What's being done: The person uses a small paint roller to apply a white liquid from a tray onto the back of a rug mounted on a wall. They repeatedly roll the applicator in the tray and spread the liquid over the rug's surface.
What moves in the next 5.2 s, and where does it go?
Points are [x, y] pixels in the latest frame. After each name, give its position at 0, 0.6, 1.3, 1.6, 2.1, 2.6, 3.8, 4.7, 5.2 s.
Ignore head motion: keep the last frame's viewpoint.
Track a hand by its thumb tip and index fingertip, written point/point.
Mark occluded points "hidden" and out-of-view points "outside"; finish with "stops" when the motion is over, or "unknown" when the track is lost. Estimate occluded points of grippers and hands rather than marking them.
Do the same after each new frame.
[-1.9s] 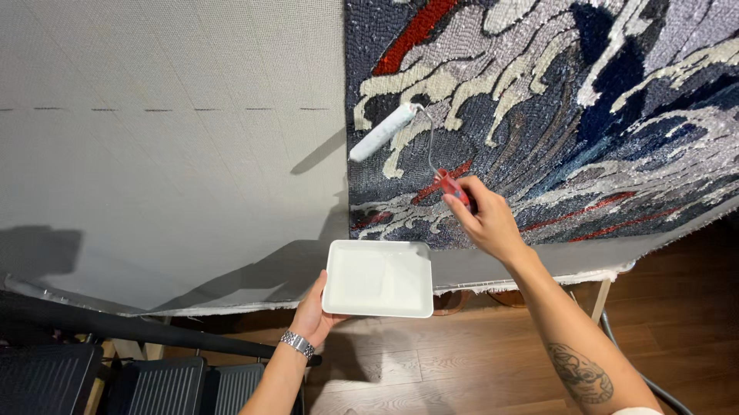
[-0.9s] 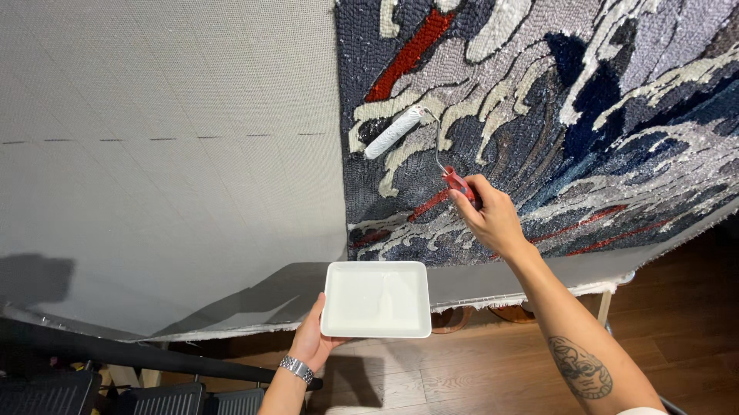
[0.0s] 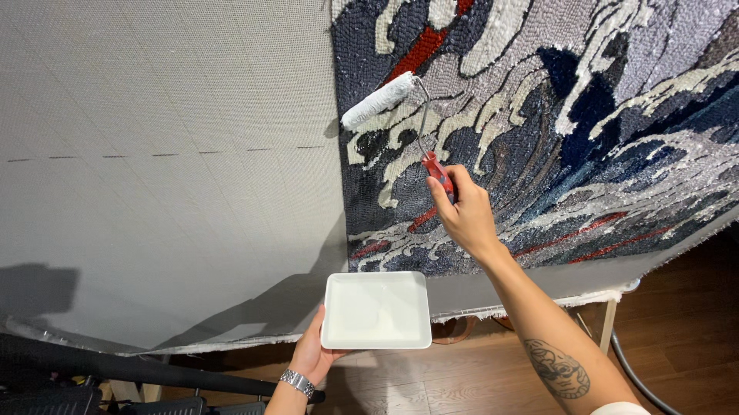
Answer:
small paint roller with red handle: [381, 100] [406, 135] [387, 136] [406, 149] [380, 152] [402, 162] [345, 171] [364, 181] [351, 181]
right hand: [431, 181]/[434, 186] [450, 207]/[456, 215] [448, 194]/[455, 198] [468, 202]/[477, 206] [450, 194]/[458, 195] [474, 200]/[482, 199] [416, 200]/[426, 197] [433, 212]/[447, 214] [417, 213]/[433, 221]

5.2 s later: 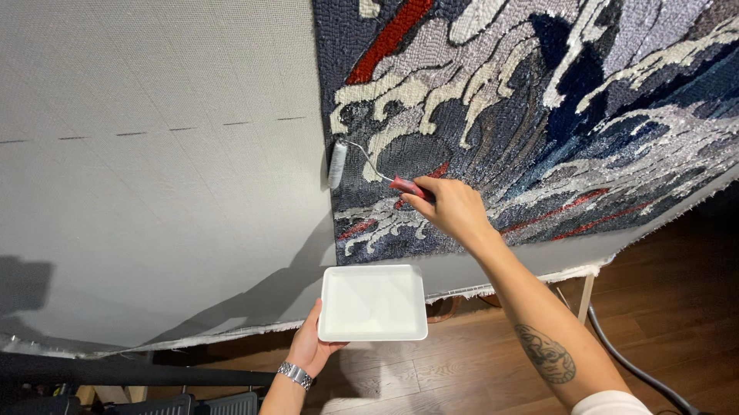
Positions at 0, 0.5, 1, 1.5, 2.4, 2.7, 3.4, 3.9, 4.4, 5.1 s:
small paint roller with red handle: [338, 164] [366, 168] [348, 172] [351, 168] [366, 168] [375, 118] [373, 97] [368, 132] [370, 138] [365, 130]
right hand: [406, 196]/[422, 204] [429, 203]/[447, 214] [414, 207]/[422, 211] [402, 220]/[418, 235] [394, 249]/[400, 268] [394, 210]/[398, 227] [387, 191]/[390, 209] [384, 215]/[388, 233] [384, 221]/[386, 238] [380, 215]/[383, 233]

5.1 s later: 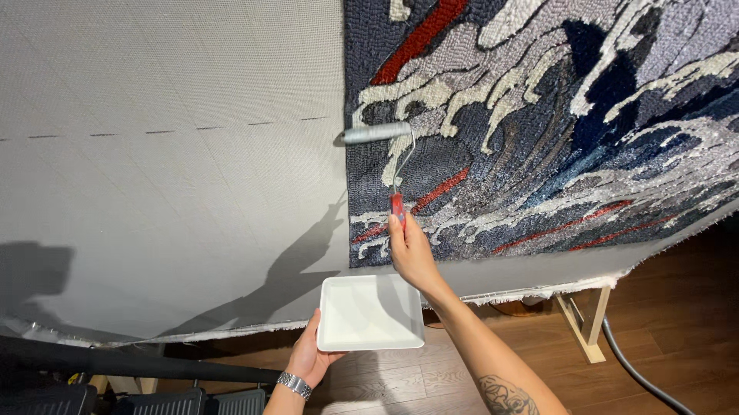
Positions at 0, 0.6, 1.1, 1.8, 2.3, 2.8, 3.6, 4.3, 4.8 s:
small paint roller with red handle: [379, 133] [374, 75] [374, 150] [379, 155] [369, 109] [382, 149] [390, 133] [396, 149] [397, 140]
right hand: [392, 218]/[394, 236] [386, 177]/[389, 196] [390, 227]/[394, 244] [401, 229]/[405, 247] [403, 197]/[410, 214] [412, 222]/[418, 239] [412, 214]/[413, 230] [414, 228]/[416, 244] [412, 222]/[414, 240]

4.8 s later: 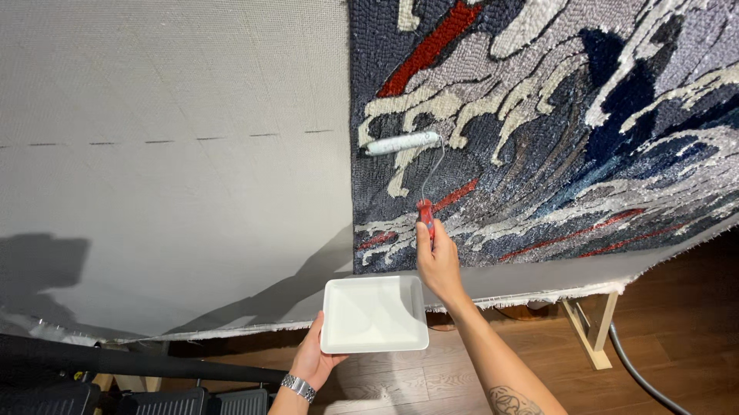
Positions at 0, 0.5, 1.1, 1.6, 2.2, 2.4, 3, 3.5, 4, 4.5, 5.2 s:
small paint roller with red handle: [404, 142] [407, 141] [433, 145] [436, 168] [433, 121] [423, 161] [423, 184] [423, 240] [428, 290] [420, 316] [430, 331]
white rectangular tray: [374, 315] [370, 315] [363, 319] [363, 322] [368, 323] [370, 320] [394, 302] [397, 292] [407, 296] [418, 300] [440, 314]
left hand: [320, 312]/[342, 314] [316, 314]/[338, 314] [308, 319]/[331, 318] [308, 319]/[329, 319] [313, 320]/[335, 320] [316, 317]/[337, 316] [340, 296]/[359, 298] [344, 282]/[359, 289] [358, 257]/[365, 268] [376, 248]/[380, 262] [399, 259]/[400, 272]
right hand: [419, 226]/[421, 244] [423, 224]/[423, 241] [438, 228]/[435, 245] [436, 244]/[434, 262] [435, 207]/[436, 225] [430, 234]/[429, 251] [451, 258]/[465, 270] [506, 286]/[505, 283] [513, 264]/[503, 251] [489, 271]/[477, 257] [501, 281]/[494, 270]

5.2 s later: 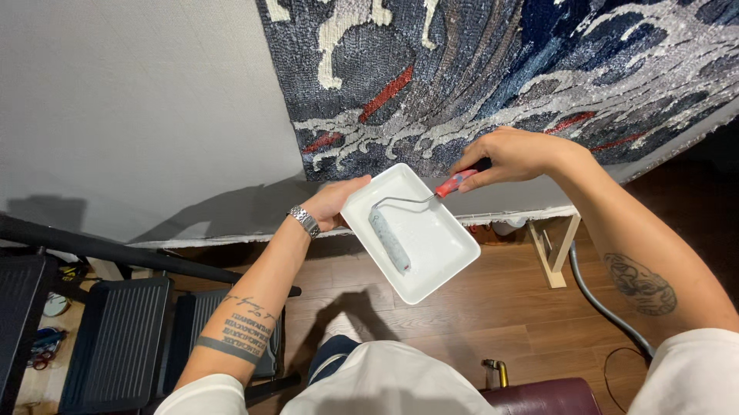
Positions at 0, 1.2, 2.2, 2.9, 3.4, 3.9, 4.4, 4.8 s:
small paint roller with red handle: [389, 240] [398, 219] [392, 75] [377, 48] [395, 53] [376, 54] [386, 59] [410, 51]
white rectangular tray: [409, 233] [409, 240] [369, 200] [369, 205] stops
left hand: [370, 179]/[373, 194] [367, 190]/[369, 201] [313, 183]/[328, 191] [316, 184]/[331, 193] stops
right hand: [459, 192]/[456, 183] [476, 188]/[460, 185] [446, 168]/[438, 164] [458, 110]/[463, 87] [471, 116]/[478, 93] [454, 116]/[460, 93] [458, 127]/[465, 106] [462, 134]/[472, 117]

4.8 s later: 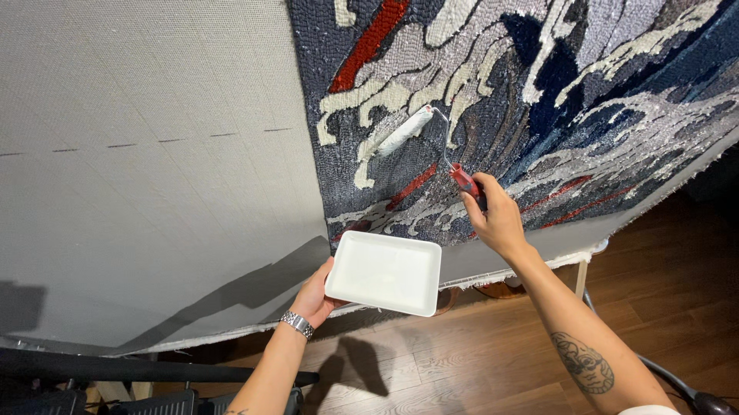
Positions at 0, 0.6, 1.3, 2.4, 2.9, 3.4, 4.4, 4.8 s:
small paint roller with red handle: [406, 130] [376, 149] [430, 125] [433, 117] [426, 112] [425, 150] [417, 118] [420, 128]
white rectangular tray: [385, 273] [383, 275] [383, 276] [383, 280] [383, 283] [375, 288] stops
left hand: [333, 258]/[346, 265] [332, 260]/[345, 267] [331, 261]/[345, 268] [332, 266]/[347, 274] [334, 269]/[348, 276] [326, 276]/[340, 282] stops
right hand: [463, 196]/[470, 180] [447, 202]/[450, 185] [467, 206]/[475, 195] [457, 201]/[458, 195] [445, 197]/[443, 193] [450, 221]/[449, 219] [441, 196]/[437, 193] [442, 203]/[438, 209]

